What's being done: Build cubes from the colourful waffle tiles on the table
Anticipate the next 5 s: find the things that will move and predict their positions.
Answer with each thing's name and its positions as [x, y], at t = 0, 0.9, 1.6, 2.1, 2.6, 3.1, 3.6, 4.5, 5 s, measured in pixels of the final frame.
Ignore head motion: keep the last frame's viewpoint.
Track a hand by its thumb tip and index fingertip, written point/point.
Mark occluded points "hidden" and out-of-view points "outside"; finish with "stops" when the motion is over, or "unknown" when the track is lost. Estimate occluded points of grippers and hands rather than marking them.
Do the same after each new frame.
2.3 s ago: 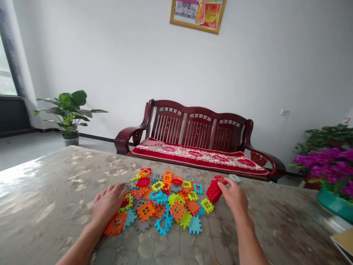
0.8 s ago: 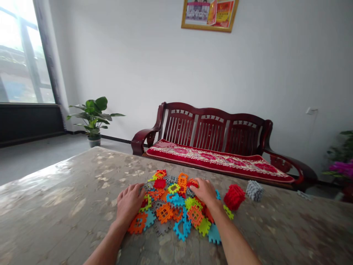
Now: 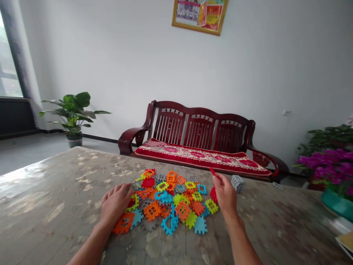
red open-frame waffle tile: [214, 174] [231, 200] [227, 180] [223, 183] hidden hidden hidden hidden hidden
solid red waffle tile: [148, 183] [148, 183] [148, 183] [148, 183] [148, 183] [148, 183] [148, 183] [169, 182] [191, 192]
right hand: [216, 178]/[215, 175] [230, 202]/[232, 199] [227, 182]/[234, 175] [223, 185]/[229, 177] [201, 188]/[198, 182] [173, 192]/[173, 192] [169, 187]/[166, 188] [176, 178]/[171, 181] [192, 196]/[192, 187]

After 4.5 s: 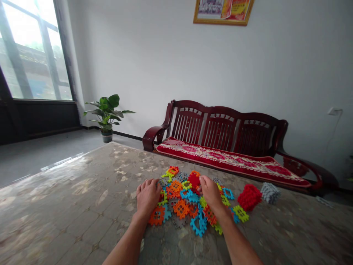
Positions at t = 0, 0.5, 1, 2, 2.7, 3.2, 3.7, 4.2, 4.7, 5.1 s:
solid red waffle tile: [194, 181] [216, 195] [216, 193] [255, 186] hidden hidden hidden hidden hidden hidden
solid red waffle tile: hidden hidden hidden hidden [158, 198] [158, 198] [160, 195] [180, 187] [187, 193] [190, 195]
lime green open-frame waffle tile: [163, 197] [163, 197] [163, 197] [163, 197] [163, 197] [159, 200] [161, 196] [176, 194] [183, 198] [184, 199]
left hand: [159, 185]/[159, 181] [159, 184]/[159, 181] [159, 184]/[159, 181] [159, 184]/[159, 181] [158, 184]/[157, 181] [156, 199]/[157, 189] [159, 194]/[161, 186] [182, 192]/[180, 187] [192, 195]/[192, 193] [197, 198]/[195, 194]
right hand: [201, 178]/[196, 181] [218, 199]/[217, 189] [219, 199]/[218, 189] [259, 189]/[263, 185] [227, 186]/[223, 180] [194, 212]/[186, 200] [194, 210]/[189, 200] [197, 195]/[192, 193] [195, 193]/[191, 192] [193, 196]/[192, 191]

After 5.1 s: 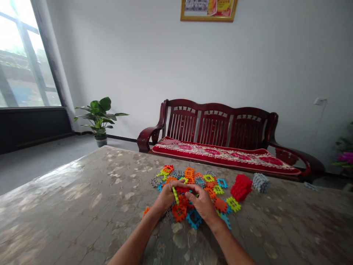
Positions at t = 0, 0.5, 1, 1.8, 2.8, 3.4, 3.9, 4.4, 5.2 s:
solid red waffle tile: [183, 191] [208, 170] [245, 174] hidden hidden hidden hidden hidden hidden
lime green open-frame waffle tile: [175, 195] [159, 183] [148, 187] [142, 190] stops
left hand: [189, 193]/[188, 190] [155, 186]/[158, 171] [145, 183]/[142, 174] [160, 200]/[162, 193] [165, 197]/[164, 192] [170, 201]/[170, 196] [171, 202]/[172, 191] [171, 201]/[174, 197] [174, 199]/[175, 198]
right hand: [186, 192]/[185, 187] [211, 175]/[215, 169] [247, 175]/[255, 172] [218, 176]/[216, 171] [179, 211]/[176, 203] [180, 209]/[175, 200] [180, 208]/[175, 197] [182, 205]/[177, 196] [188, 200]/[183, 188]

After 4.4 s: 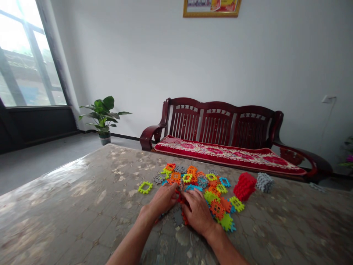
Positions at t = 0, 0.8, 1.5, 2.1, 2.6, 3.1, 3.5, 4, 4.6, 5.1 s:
red open-frame waffle tile: [179, 195] [178, 192] [185, 194] [183, 208] [184, 209] [182, 212] [184, 205] [185, 193] [248, 168] [251, 174]
left hand: [173, 199]/[177, 195] [177, 197]/[178, 196] [181, 191]/[180, 189] [177, 219]/[181, 203] [176, 207]/[179, 206] [169, 199]/[176, 198] [181, 190]/[179, 198] [186, 185]/[181, 192] [144, 169]/[148, 167] [143, 177]/[143, 173]
right hand: [184, 203]/[179, 194] [191, 198]/[185, 187] [189, 193]/[189, 193] [200, 190]/[196, 180] [197, 203]/[186, 196] [181, 219]/[179, 207] [189, 197]/[185, 191] [186, 198]/[185, 183] [246, 169]/[253, 165] [252, 175]/[259, 171]

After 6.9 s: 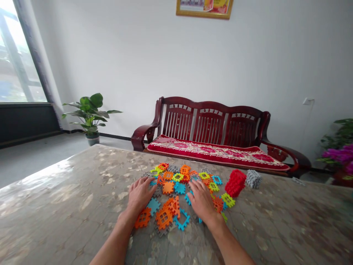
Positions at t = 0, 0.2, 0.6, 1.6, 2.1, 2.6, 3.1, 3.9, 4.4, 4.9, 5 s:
stack of red waffle tiles: [236, 183] [236, 183] [236, 183] [236, 183] [236, 183] [236, 182] [236, 182] [249, 184] [266, 187] stops
left hand: [155, 185]/[155, 179] [156, 189]/[157, 181] [152, 187]/[155, 181] [144, 184]/[148, 178] stops
right hand: [190, 193]/[187, 182] [188, 196]/[185, 187] [197, 187]/[195, 178] [195, 185]/[194, 180] [246, 189]/[260, 187] [230, 190]/[251, 186] [230, 189]/[250, 185] [242, 191]/[255, 190] [257, 194]/[272, 193] stops

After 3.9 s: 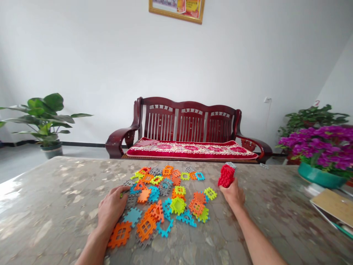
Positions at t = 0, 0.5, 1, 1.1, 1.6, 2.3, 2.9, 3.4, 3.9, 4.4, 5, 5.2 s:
stack of red waffle tiles: [226, 176] [240, 176] stops
left hand: [125, 194]/[129, 188] [125, 193]/[128, 188] [124, 192]/[128, 188] [125, 192]/[128, 188] [128, 190]/[126, 184] [140, 194]/[141, 187] [137, 190]/[141, 191] [137, 190]/[140, 191] [136, 193]/[139, 190] [134, 188]/[139, 187] [130, 186]/[135, 183] [130, 187]/[134, 183]
right hand: [222, 183]/[232, 180] [234, 183]/[245, 180] [234, 181]/[245, 179] [234, 181]/[245, 179] [240, 188]/[247, 184] [204, 191]/[200, 188] [201, 187]/[198, 185] [203, 180]/[199, 186] [202, 180]/[198, 185] [200, 181]/[199, 185] [201, 181]/[198, 185] [204, 179]/[201, 182]

